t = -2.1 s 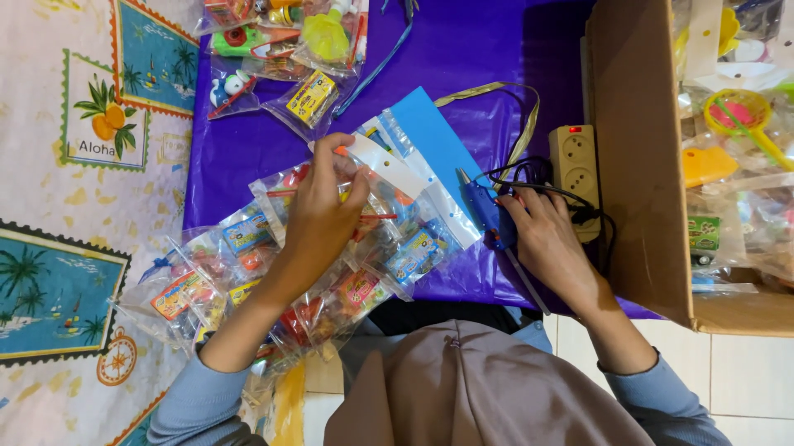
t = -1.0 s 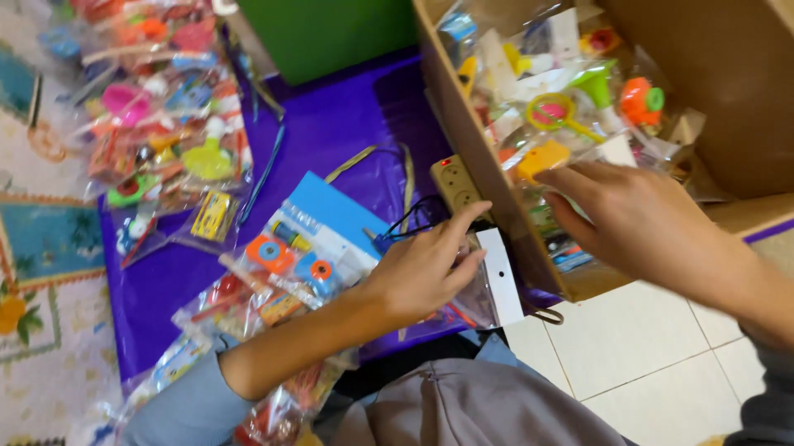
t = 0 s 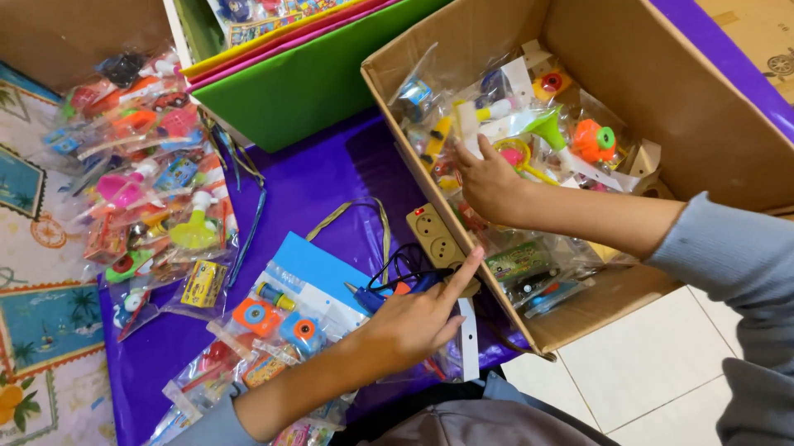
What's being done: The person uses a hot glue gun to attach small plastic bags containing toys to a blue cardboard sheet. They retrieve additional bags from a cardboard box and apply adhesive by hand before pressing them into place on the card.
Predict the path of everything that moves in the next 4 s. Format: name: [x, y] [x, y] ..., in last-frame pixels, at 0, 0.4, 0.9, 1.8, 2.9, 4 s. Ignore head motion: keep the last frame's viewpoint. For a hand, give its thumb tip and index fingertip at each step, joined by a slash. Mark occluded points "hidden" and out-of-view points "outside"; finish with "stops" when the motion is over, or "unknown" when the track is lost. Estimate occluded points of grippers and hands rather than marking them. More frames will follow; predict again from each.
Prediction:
blue hot glue gun: [380, 300] [380, 300] [380, 300] [380, 300] [369, 319] [385, 309]
clear bag with yellow toy skateboard: [437, 139] [514, 201] [537, 188] [383, 389] [252, 404] outside
clear bag with red and yellow toy: [447, 352] [456, 309] [513, 248] [505, 236] stops
left hand: [460, 321]/[476, 253] [448, 268]/[450, 237] [509, 235]/[487, 208] [390, 385]/[352, 365] [242, 357]/[244, 359] [310, 434]/[319, 415]
right hand: [483, 211]/[476, 191] [518, 172]/[507, 163] [610, 177]/[566, 176] [397, 378]/[401, 293] [404, 326]/[371, 321] [394, 321]/[378, 300]

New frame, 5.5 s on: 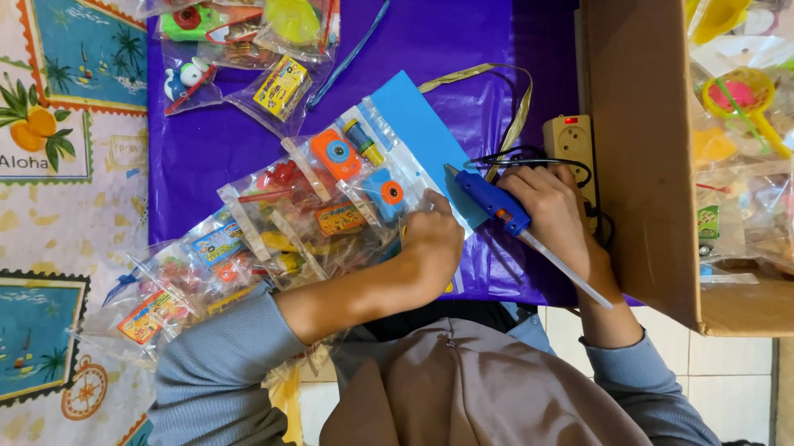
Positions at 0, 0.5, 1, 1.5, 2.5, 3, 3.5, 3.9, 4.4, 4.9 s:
right hand: [488, 203]/[498, 189] [488, 202]/[497, 191] [490, 202]/[498, 189] [492, 203]/[499, 190] [491, 203]/[499, 191] [488, 203]/[498, 192] [495, 208]/[501, 195] [496, 210]/[504, 199] [499, 206]/[507, 201] [509, 209]/[508, 202]

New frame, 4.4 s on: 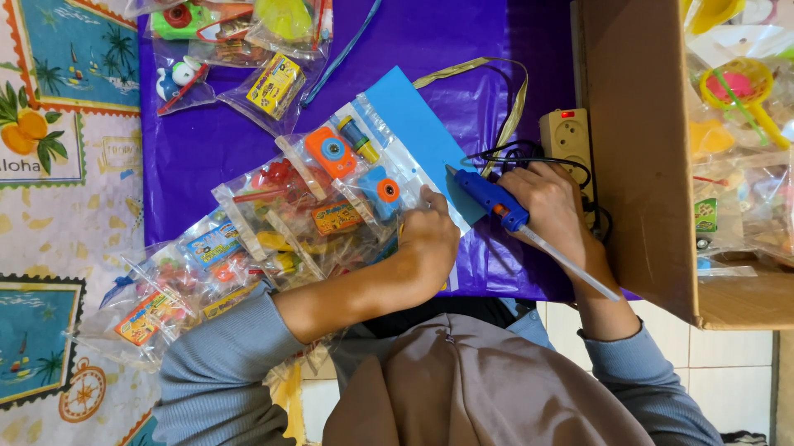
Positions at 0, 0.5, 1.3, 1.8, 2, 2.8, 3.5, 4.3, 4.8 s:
blue hot glue gun: [490, 199] [490, 199] [491, 198] [493, 199] [494, 200] [497, 203] [503, 193] [492, 186] [485, 183]
clear bag with yellow toy skateboard: [437, 269] [436, 269] [437, 269] [437, 270] [436, 270] [436, 270] [441, 264] [432, 225] [432, 219]
left hand: [430, 260]/[432, 225] [431, 260]/[432, 225] [432, 259]/[433, 225] [431, 257]/[432, 226] [429, 257]/[431, 226] [431, 252]/[433, 226] [455, 230]/[440, 221] [433, 178]/[435, 183] [429, 173]/[428, 162]
right hand: [495, 201]/[503, 196] [505, 204]/[504, 197] [507, 201]/[509, 199] [507, 204]/[513, 205] [508, 206]/[515, 206] [514, 215]/[518, 210] [523, 220]/[517, 196] [494, 211]/[493, 192] [481, 205]/[480, 190]

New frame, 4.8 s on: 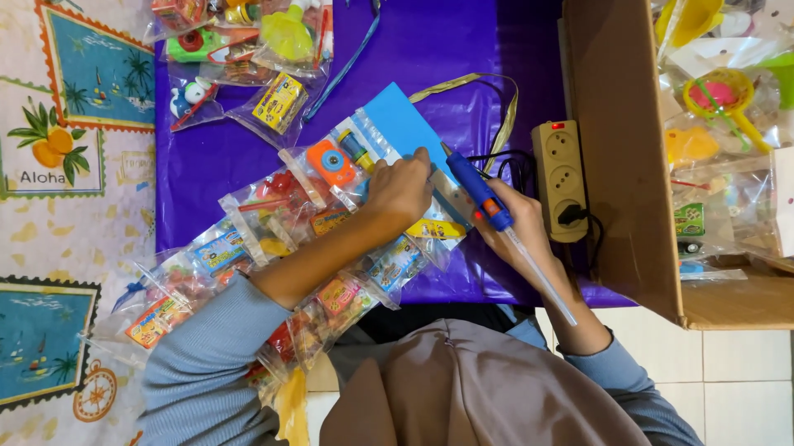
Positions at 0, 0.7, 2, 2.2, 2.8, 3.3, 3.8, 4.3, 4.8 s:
blue hot glue gun: [478, 190] [482, 192] [488, 195] [490, 195] [495, 192] stops
clear bag with yellow toy skateboard: [429, 225] [434, 222] [443, 224] stops
left hand: [425, 182]/[425, 171] [424, 180]/[424, 172] [440, 204]/[442, 181] [438, 205]/[442, 181] [433, 207]/[440, 176] [434, 205]/[438, 173] [435, 207]/[441, 175] [436, 210]/[441, 175] [444, 210]/[444, 184]

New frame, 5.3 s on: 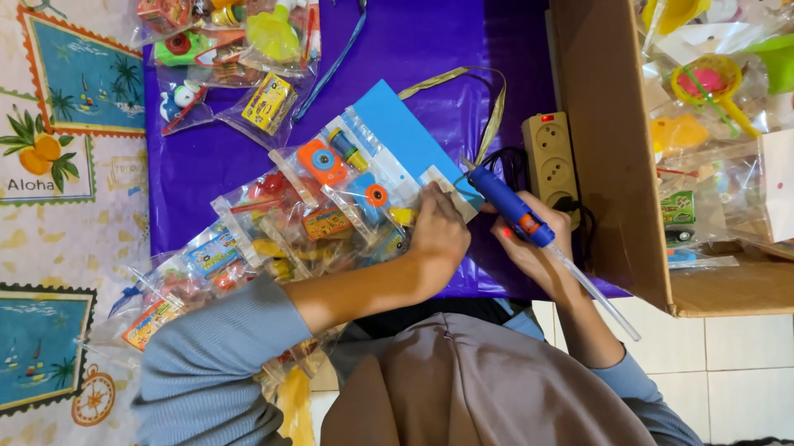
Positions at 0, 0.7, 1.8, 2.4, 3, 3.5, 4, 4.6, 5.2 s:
blue hot glue gun: [509, 204] [533, 215] [485, 214] [491, 213] [496, 217] [495, 219] [515, 232] [523, 208] [511, 210]
clear bag with yellow toy skateboard: [417, 216] [435, 193] [443, 173] [443, 174] [448, 173] [447, 175] [436, 197] [401, 209] [405, 212]
left hand: [457, 228]/[448, 207] [453, 187]/[443, 193] [452, 170]/[440, 173] [450, 170]/[438, 171] [450, 171]/[439, 173] [450, 172]/[439, 175] [459, 194]/[447, 186] [455, 220]/[445, 186] [455, 220]/[447, 191]
right hand: [497, 222]/[492, 211] [517, 227]/[510, 221] [494, 230]/[496, 228] [498, 230]/[504, 230] [504, 234]/[509, 233] [512, 241]/[513, 237] [535, 265]/[533, 242] [526, 230]/[530, 223] [518, 230]/[520, 224]

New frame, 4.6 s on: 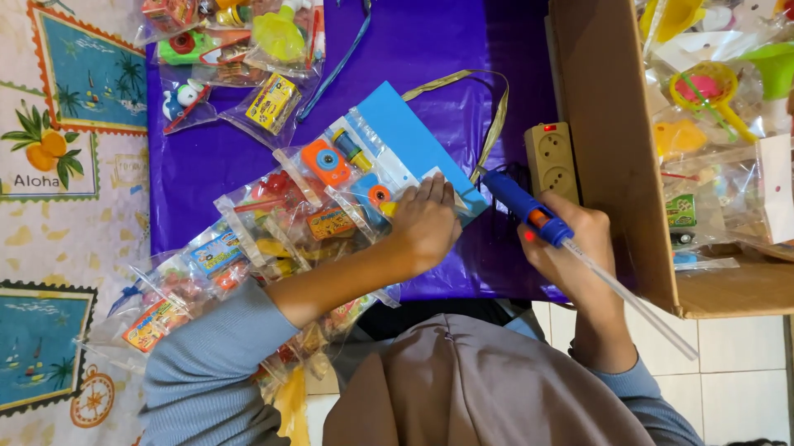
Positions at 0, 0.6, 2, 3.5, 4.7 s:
blue hot glue gun: [526, 207] [514, 208] [526, 245] [507, 248] [506, 244]
clear bag with yellow toy skateboard: [403, 208] [408, 212] [421, 213] [410, 204] [408, 202]
left hand: [457, 219]/[448, 185] [457, 219]/[449, 190] [459, 222]/[456, 219] [453, 211]/[453, 209] [452, 209]/[452, 206]
right hand: [528, 229]/[533, 222] [520, 228]/[523, 223] [515, 255]/[523, 249] [505, 263]/[515, 260] [506, 258]/[519, 259]

